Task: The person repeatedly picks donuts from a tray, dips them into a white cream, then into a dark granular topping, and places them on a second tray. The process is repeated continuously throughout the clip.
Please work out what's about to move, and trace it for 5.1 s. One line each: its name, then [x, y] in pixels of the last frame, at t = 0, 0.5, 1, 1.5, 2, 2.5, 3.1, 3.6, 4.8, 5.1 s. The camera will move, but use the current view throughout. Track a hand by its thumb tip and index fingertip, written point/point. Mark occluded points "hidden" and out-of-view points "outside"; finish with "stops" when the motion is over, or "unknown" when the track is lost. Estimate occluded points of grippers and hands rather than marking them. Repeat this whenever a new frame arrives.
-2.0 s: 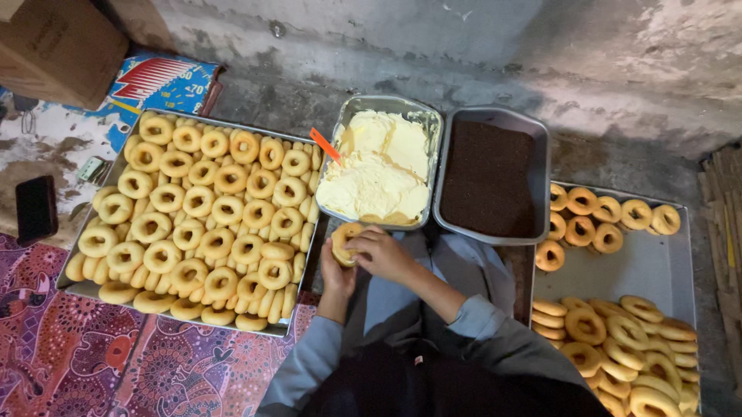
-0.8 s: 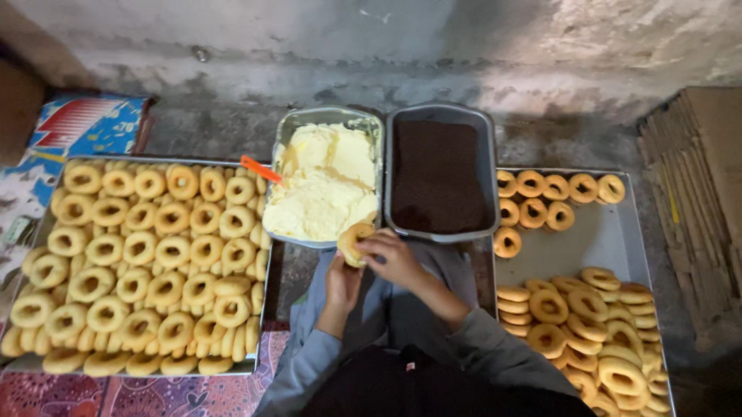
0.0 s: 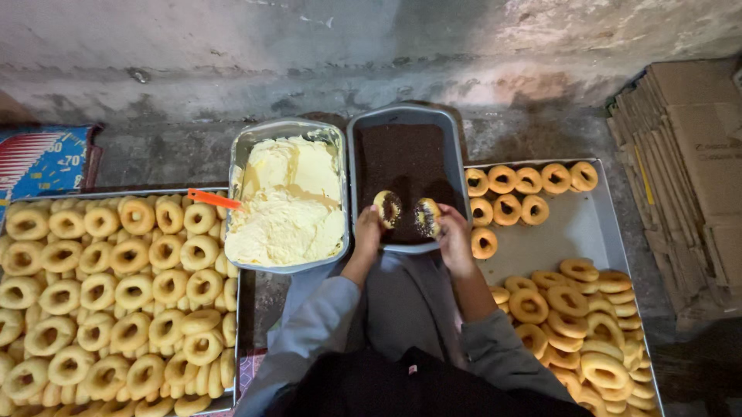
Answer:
golden ring donut: [428, 218] [407, 205] [526, 246] [508, 240] stops
golden ring donut: [387, 210] [403, 219] [523, 256] hidden hidden hidden hidden hidden hidden hidden
golden ring donut: hidden hidden hidden hidden [576, 257] [560, 297] [354, 316] [285, 287] [266, 277] [266, 280]
golden ring donut: hidden hidden hidden hidden hidden hidden [333, 319] [284, 319] [262, 304] [260, 304]
left hand: [375, 205]/[385, 206] [389, 210]/[402, 205] [348, 252]/[353, 248] [372, 278]/[369, 275] [374, 281]/[371, 277] [378, 285]/[375, 282] [309, 306]/[343, 297] [259, 317]/[277, 303] [242, 311]/[255, 291] [249, 316]/[254, 295]
right hand: [441, 216]/[436, 206] [423, 210]/[429, 200] [533, 242]/[533, 243] [538, 234]/[564, 238] [578, 251]/[599, 255] [556, 300]/[582, 288] [349, 316]/[349, 290] [285, 299]/[286, 282] [261, 300]/[254, 287] [260, 299]/[255, 285]

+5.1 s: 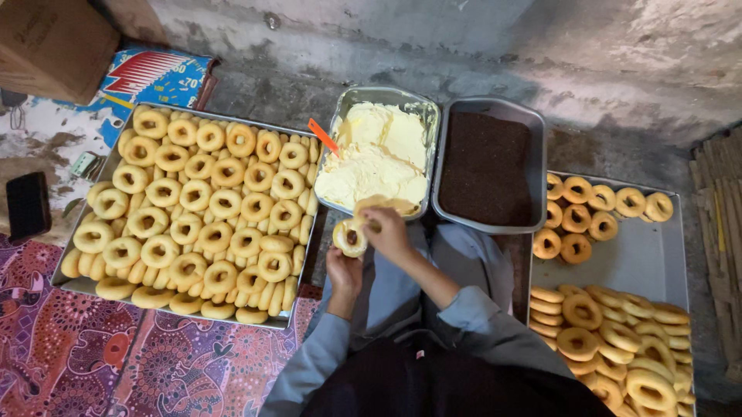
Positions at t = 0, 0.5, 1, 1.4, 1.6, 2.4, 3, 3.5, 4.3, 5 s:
golden ring donut: [371, 212] [383, 197] [377, 215] [385, 227] [379, 224] [484, 194] [521, 201] [489, 202] [524, 185] [579, 273]
golden ring donut: [350, 237] [352, 236] [357, 241] [361, 236] [369, 243] [436, 230] [475, 186] [458, 193] [462, 189] [552, 195]
left hand: [339, 245]/[345, 229] [334, 242]/[344, 229] [337, 239]/[353, 226] [349, 238]/[363, 225] [359, 238]/[372, 225] [428, 225]/[436, 224] [480, 185]/[475, 185] [450, 188]/[459, 185] [465, 188]/[465, 193] [548, 187]/[552, 188]
right hand: [362, 228]/[361, 214] [375, 210]/[373, 197] [370, 234]/[367, 220] [384, 248]/[378, 238] [381, 239]/[376, 228] [479, 202]/[478, 194] [542, 199]/[531, 195] [487, 206]/[487, 196] [527, 193]/[524, 184] [601, 285]/[587, 271]

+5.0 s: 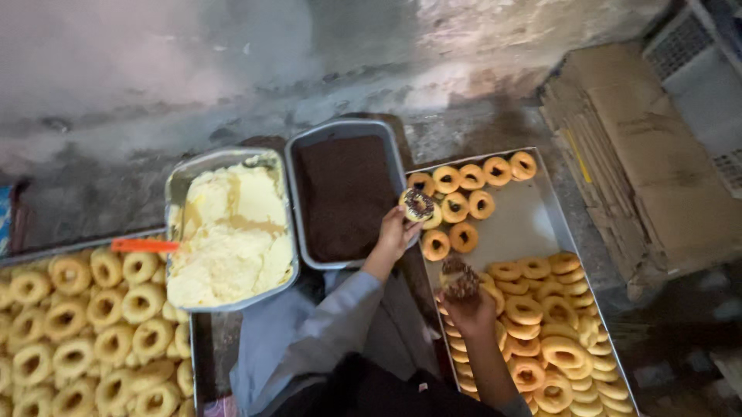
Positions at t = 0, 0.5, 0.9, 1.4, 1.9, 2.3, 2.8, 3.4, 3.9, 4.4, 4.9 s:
golden ring donut: [458, 279] [476, 292] [462, 286] [403, 296] [367, 314] [365, 322] [360, 317] [341, 326] [351, 318] [354, 310] [358, 237]
golden ring donut: [416, 205] [443, 190] [438, 200] stops
left hand: [403, 206]/[408, 203] [439, 184]/[439, 185] [419, 200]/[421, 191] [255, 331]/[218, 323] [263, 315]/[228, 292] [269, 316]/[246, 302] outside/[269, 389] [315, 410]/[295, 389] outside/[313, 389] outside/[323, 389] [293, 335]/[284, 316]
right hand: [479, 284]/[464, 275] [499, 293]/[484, 283] [485, 289]/[473, 280] [421, 301]/[404, 291] [380, 326]/[365, 315] [381, 335]/[363, 326] [369, 331]/[352, 321] [348, 350]/[333, 350] [357, 336]/[341, 337] [363, 331]/[347, 333] [360, 237]/[354, 230]

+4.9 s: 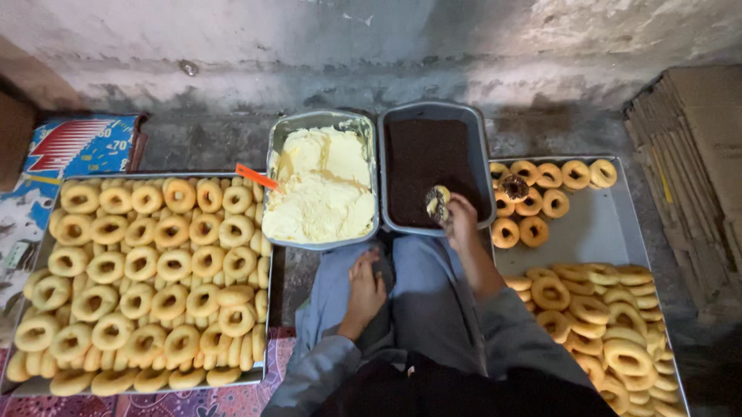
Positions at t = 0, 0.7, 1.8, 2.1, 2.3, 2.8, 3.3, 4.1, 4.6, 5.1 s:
golden ring donut: [438, 205] [498, 198] [518, 181] stops
golden ring donut: hidden hidden [552, 274] [556, 288] [550, 286] [502, 277] [392, 273] [288, 223] [283, 246] [283, 267]
golden ring donut: hidden hidden hidden hidden hidden hidden [360, 282] [285, 268] [289, 270] [295, 278]
left hand: [380, 273]/[376, 253] [385, 261]/[384, 253] [389, 260]/[385, 253] [366, 261]/[364, 259] [324, 275]/[321, 274] [297, 332]/[294, 342] [358, 279]/[355, 275] [257, 270]/[278, 255] [266, 269]/[286, 254] [271, 268]/[290, 253]
right hand: [449, 200]/[444, 193] [518, 192]/[504, 184] [577, 230]/[583, 224] [544, 274]/[551, 262] [545, 283]/[544, 267] [494, 281]/[498, 264] [394, 257]/[385, 255] [292, 243]/[282, 230] [293, 266]/[282, 258] [298, 281]/[287, 269]

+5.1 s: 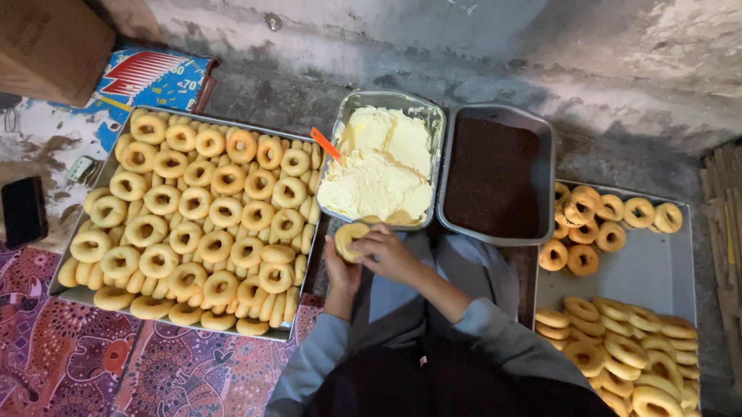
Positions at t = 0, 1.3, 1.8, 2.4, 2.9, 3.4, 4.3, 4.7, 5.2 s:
golden ring donut: [352, 240] [420, 237] [495, 219] [510, 198] [539, 218] [648, 251] [637, 239] stops
golden ring donut: [349, 253] [415, 259] [472, 211] [488, 200] [547, 222] [656, 254] hidden hidden hidden
golden ring donut: hidden hidden hidden hidden hidden hidden hidden [620, 302] [501, 288]
left hand: [329, 238]/[350, 227] [399, 247]/[414, 240] [472, 214]/[471, 218] [472, 198]/[484, 195] [514, 207]/[503, 196] [473, 219]/[472, 207] [482, 233]/[483, 221] [469, 243]/[471, 232] [485, 262]/[491, 260]
right hand: [362, 257]/[355, 243] [431, 259]/[427, 244] [501, 223]/[499, 216] [526, 210]/[532, 198] [576, 223]/[562, 218] [677, 245]/[669, 251] [652, 292]/[675, 298] [619, 308]/[635, 305] [505, 289]/[506, 274]

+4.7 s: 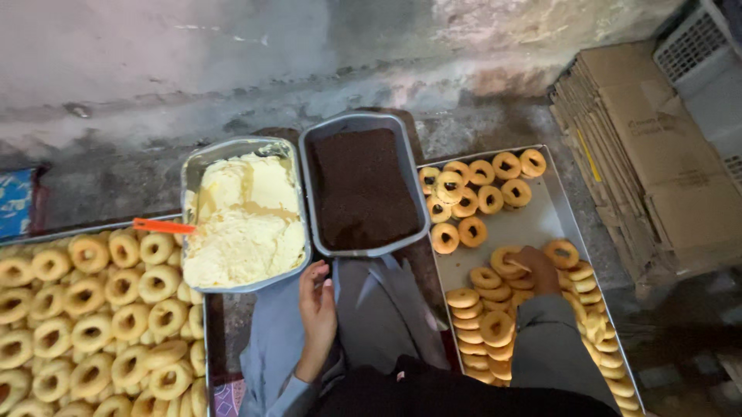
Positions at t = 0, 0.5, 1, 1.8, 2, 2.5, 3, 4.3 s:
golden ring donut: [508, 261] [378, 308] [277, 332] [211, 317] [234, 270] [242, 270] [241, 301] [381, 215]
golden ring donut: hidden [373, 318] [279, 339] [232, 326] [233, 316] [238, 313] [246, 313] [350, 219]
left hand: [327, 281]/[325, 269] [352, 290]/[363, 282] [259, 321]/[272, 301] [212, 325]/[226, 305] [215, 325]/[225, 305] [217, 324]/[231, 304] [225, 318]/[241, 299] [347, 224]/[346, 219]
right hand: [508, 267]/[521, 258] [381, 309]/[379, 292] [281, 323]/[266, 307] [222, 335]/[209, 324] [238, 288]/[227, 278] [244, 288]/[233, 280] [252, 320]/[240, 308] [399, 211]/[393, 204]

